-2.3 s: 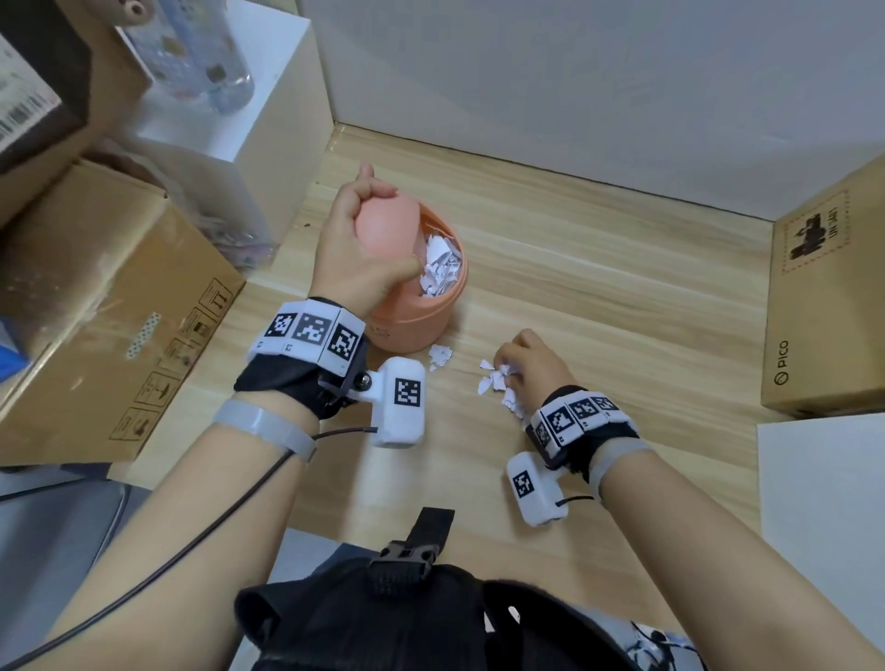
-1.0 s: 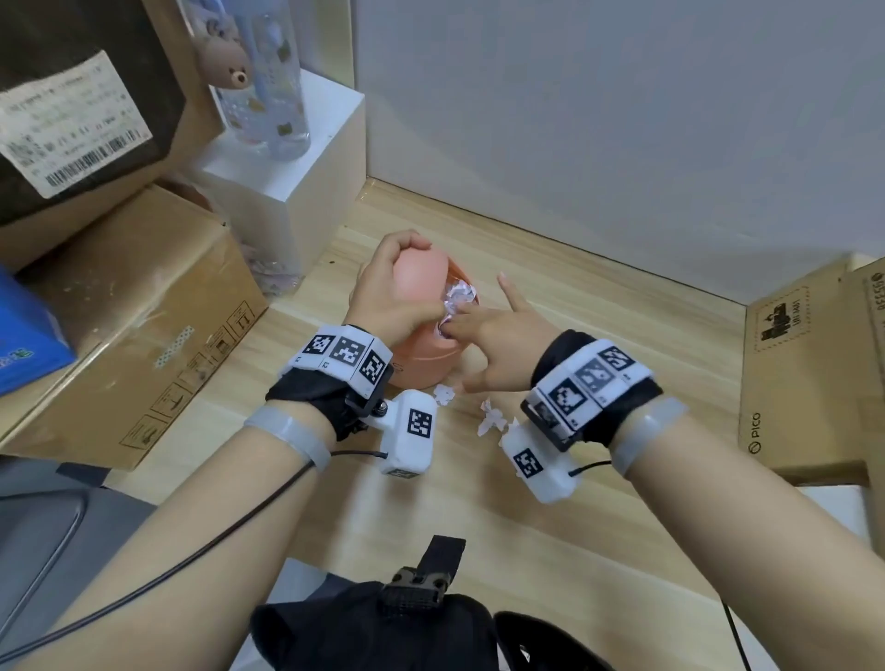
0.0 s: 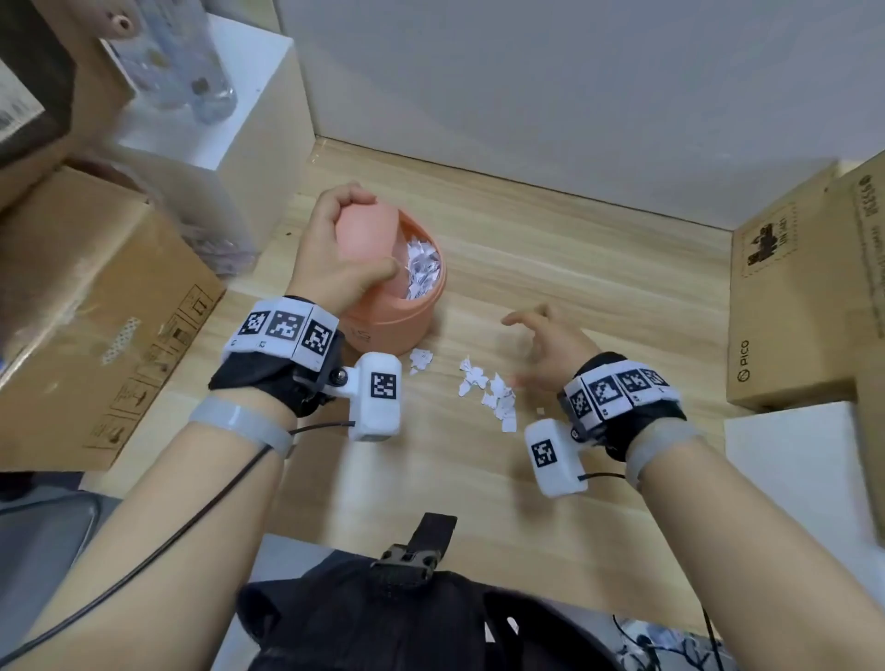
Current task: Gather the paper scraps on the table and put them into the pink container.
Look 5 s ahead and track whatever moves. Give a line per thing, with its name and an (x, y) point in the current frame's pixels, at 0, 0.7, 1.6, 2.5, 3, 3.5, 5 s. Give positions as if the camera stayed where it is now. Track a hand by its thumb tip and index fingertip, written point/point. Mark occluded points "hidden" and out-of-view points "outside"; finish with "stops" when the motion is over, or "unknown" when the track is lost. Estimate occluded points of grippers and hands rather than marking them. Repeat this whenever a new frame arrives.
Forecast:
cluster of small white paper scraps: (489, 392) (435, 369) (467, 350) (471, 372) (461, 367) stops
right hand: (506, 385)/(501, 324) (428, 403)/(409, 356) (475, 322)/(467, 317) (495, 344)/(490, 328) (467, 371)/(468, 345) (453, 376)/(450, 364) (465, 374)/(467, 345)

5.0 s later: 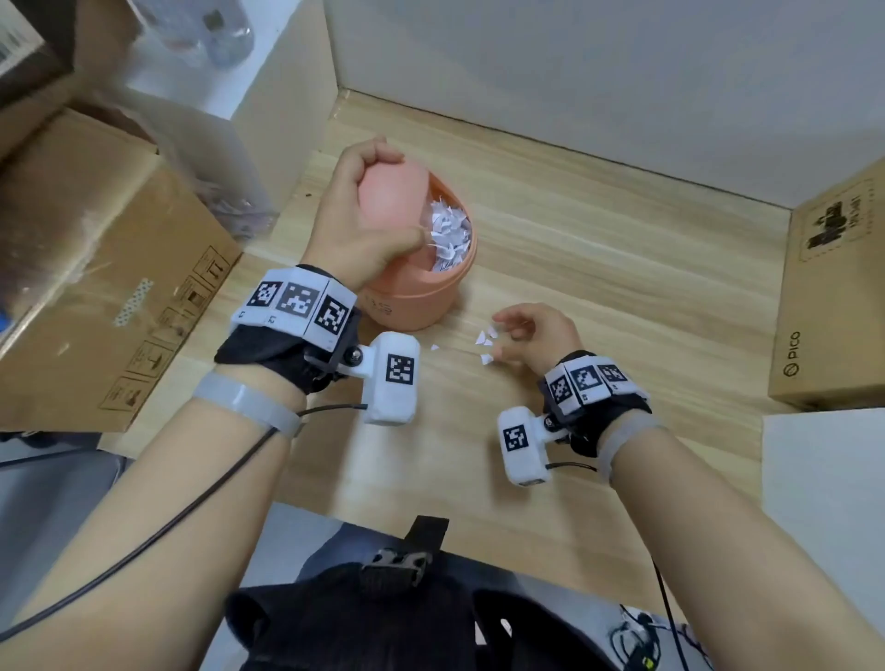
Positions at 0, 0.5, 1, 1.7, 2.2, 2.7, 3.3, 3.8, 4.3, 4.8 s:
cluster of small white paper scraps: (487, 342) (480, 352) (475, 310) (466, 224) hidden hidden hidden hidden hidden hidden
tiny white paper scrap: (434, 347) (434, 347) (434, 347) (434, 347) (431, 349) (466, 213) hidden hidden hidden hidden
left hand: (422, 234)/(399, 161) (418, 233)/(397, 161) (423, 235)/(400, 160) (423, 237)/(404, 159) (422, 239)/(399, 163) (431, 244)/(408, 164) (452, 243)/(420, 166) (450, 244)/(422, 164) (437, 243)/(408, 166) (434, 243)/(405, 166)
right hand: (489, 353)/(492, 322) (480, 356)/(478, 348) (495, 324)/(484, 326) (470, 226)/(467, 219) (430, 344)/(432, 343) (471, 216)/(468, 213) (441, 137)/(387, 209) (444, 148)/(407, 201) (494, 139)/(457, 234) (459, 286)/(450, 281)

